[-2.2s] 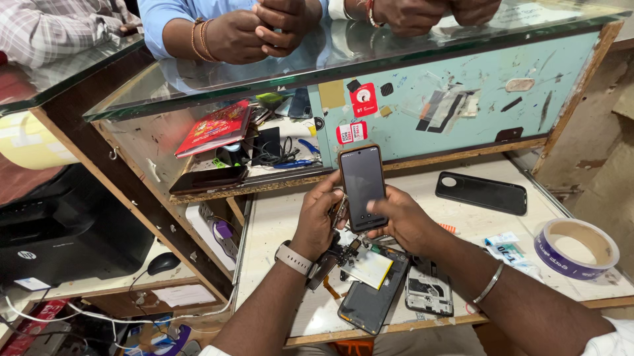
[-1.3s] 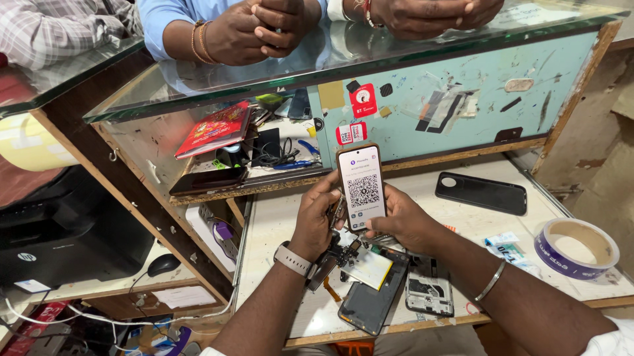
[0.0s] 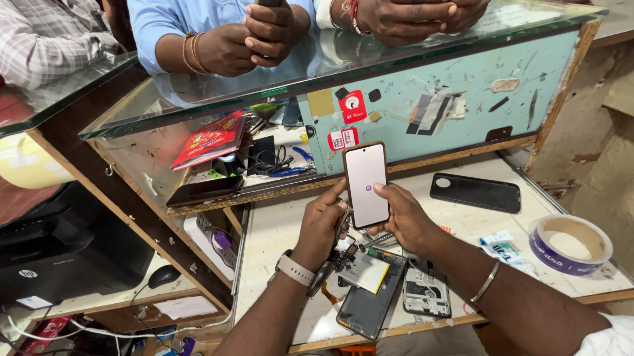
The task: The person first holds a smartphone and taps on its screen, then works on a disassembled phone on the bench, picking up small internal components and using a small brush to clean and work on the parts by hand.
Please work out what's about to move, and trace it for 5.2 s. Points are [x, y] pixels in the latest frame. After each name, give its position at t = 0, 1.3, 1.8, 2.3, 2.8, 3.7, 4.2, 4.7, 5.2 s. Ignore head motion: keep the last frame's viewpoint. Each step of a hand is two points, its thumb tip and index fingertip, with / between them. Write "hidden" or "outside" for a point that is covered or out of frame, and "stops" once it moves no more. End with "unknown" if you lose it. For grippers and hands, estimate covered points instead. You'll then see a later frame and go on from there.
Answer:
right hand: [380, 185]/[366, 191] [359, 219]/[362, 192] [365, 206]/[364, 192] [363, 213]/[363, 193] [365, 212]/[364, 192] [360, 223]/[363, 187] [362, 216]/[366, 191] [358, 208]/[366, 192] [360, 206]/[366, 193]

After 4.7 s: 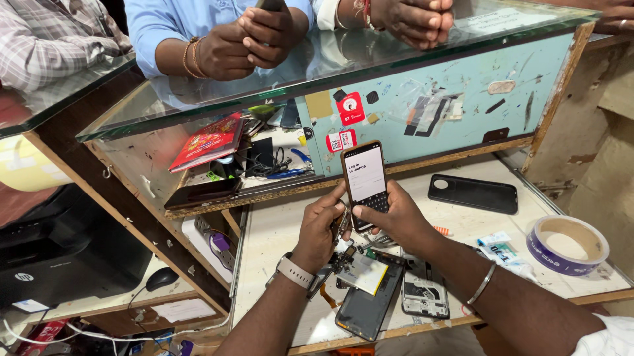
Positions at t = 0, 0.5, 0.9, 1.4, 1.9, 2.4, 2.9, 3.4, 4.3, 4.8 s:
smartphone in a brown case: [366, 186] [366, 186] [365, 185] [364, 185] [379, 168] [470, 143] [590, 109] [585, 98] [561, 100] [553, 100]
small phone circuit board: [344, 222] [344, 222] [342, 221] [340, 216] [333, 208] [357, 196] [348, 208] [334, 206] [339, 207] [348, 200]
left hand: [340, 207]/[350, 179] [338, 208]/[349, 180] [338, 206]/[348, 180] [337, 200]/[348, 177] [330, 194]/[338, 177] [350, 191]/[356, 180] [348, 207]/[352, 193] [337, 209]/[335, 192] [345, 218]/[329, 189] [352, 204]/[354, 195]
right hand: [356, 210]/[364, 194] [359, 208]/[364, 194] [373, 190]/[363, 193] [369, 213]/[363, 186] [390, 197]/[381, 178] [509, 104]/[484, 81] outside/[631, 57] outside/[582, 71] [570, 99]/[540, 88] [570, 94]/[535, 83]

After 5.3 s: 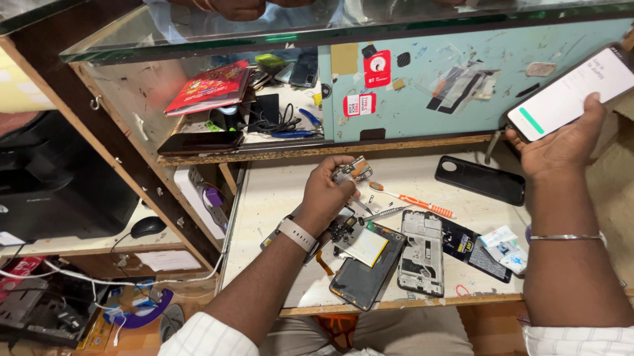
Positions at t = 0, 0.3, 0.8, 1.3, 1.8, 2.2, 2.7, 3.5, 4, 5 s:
smartphone in a brown case: [572, 95] [566, 95] [566, 96] [564, 97] [565, 97] [564, 96] [565, 95] [563, 95] stops
small phone circuit board: [354, 170] [345, 173] [343, 176] [342, 179] [342, 182] [345, 180] [357, 180] [352, 180] [351, 181] [346, 180]
left hand: [354, 183]/[353, 162] [349, 186]/[349, 163] [344, 191]/[346, 165] [346, 193]/[346, 166] [345, 194]/[345, 169] [347, 193]/[344, 170] [355, 186]/[356, 173] [351, 183]/[354, 171] [351, 183]/[352, 173] [342, 183]/[350, 171]
right hand: [600, 89]/[559, 76] [599, 88]/[554, 79] [598, 92]/[549, 80] [594, 92]/[548, 81] [595, 94]/[549, 84] [595, 93]/[550, 83] [597, 90]/[549, 76] [593, 90]/[547, 77] [601, 92]/[552, 77] [599, 93]/[545, 84]

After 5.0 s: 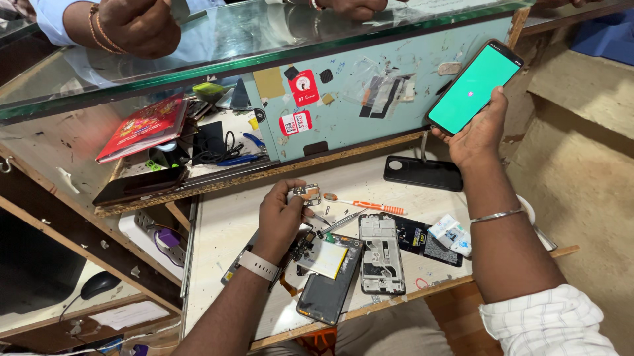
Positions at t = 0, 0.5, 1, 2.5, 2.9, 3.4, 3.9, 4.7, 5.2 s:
smartphone in a brown case: [474, 88] [474, 87] [474, 86] [471, 90] [468, 91] [467, 91] [468, 91] [516, 49] hidden
small phone circuit board: [304, 195] [309, 189] [310, 190] [339, 255] [343, 245] [342, 247] [338, 234] [335, 219] [342, 220]
left hand: [301, 198]/[306, 185] [308, 201]/[306, 178] [310, 202]/[307, 178] [346, 246]/[331, 231] [345, 262]/[329, 241] [345, 273]/[332, 246] [342, 252]/[334, 232] [342, 235]/[328, 216] [350, 235]/[334, 217]
right hand: [504, 81]/[462, 78] [503, 79]/[461, 74] [452, 111]/[462, 88] [475, 86]/[458, 86] [450, 108]/[458, 97] [472, 86]/[453, 89] [485, 82]/[454, 84] [576, 50]/[518, 28] outside

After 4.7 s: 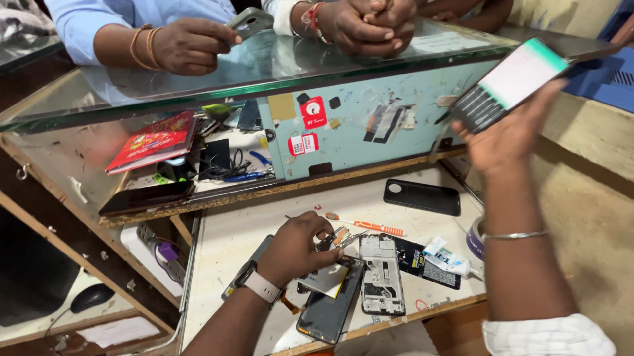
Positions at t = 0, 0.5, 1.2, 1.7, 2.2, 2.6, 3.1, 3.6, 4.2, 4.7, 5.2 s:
small phone circuit board: [335, 239] [341, 240] [311, 199] [300, 196] [302, 201] [318, 212] [321, 221] [330, 214] stops
orange and white toothbrush: [366, 224] [366, 224] [366, 224] [342, 217] [341, 196] [356, 195] [349, 204] [355, 195] [349, 199] [360, 191] [354, 193]
left hand: [341, 255]/[327, 236] [349, 255]/[334, 237] [322, 208]/[308, 193] [303, 201]/[301, 197] [303, 209]/[302, 193] [320, 216]/[324, 204] [324, 221]/[329, 209] [332, 219]/[334, 207] stops
right hand: [563, 90]/[509, 68] outside [365, 182]/[361, 167] [346, 220]/[347, 212] [340, 199]/[333, 189] [327, 206]/[322, 198] [335, 214]/[323, 208] [337, 211]/[327, 206] [336, 217]/[325, 209] [336, 211]/[327, 204] [339, 209]/[330, 204]

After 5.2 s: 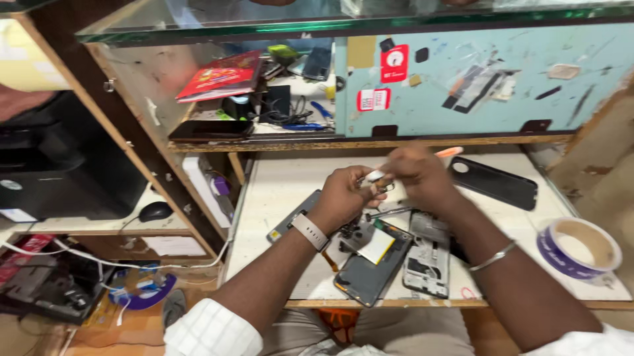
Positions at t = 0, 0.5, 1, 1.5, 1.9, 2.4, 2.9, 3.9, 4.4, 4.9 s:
small phone circuit board: [378, 184] [382, 188] [372, 173] [379, 181] [378, 175] [373, 177] stops
orange and white toothbrush: [415, 163] [409, 168] [422, 160] [415, 162] [430, 157] [424, 159] [425, 159] [407, 168] [409, 169] [423, 160]
left hand: [381, 185]/[385, 177] [385, 182]/[389, 172] [375, 182]/[380, 172] [387, 181]/[390, 175] [379, 182]/[383, 173] [375, 182]/[384, 167] [364, 171]/[377, 160] stops
right hand: [391, 178]/[383, 170] [394, 181]/[384, 173] [393, 175]/[381, 170] [397, 173]/[387, 169] [404, 168]/[390, 164] [403, 168]/[393, 164] [396, 177]/[384, 172] [396, 187]/[382, 176] stops

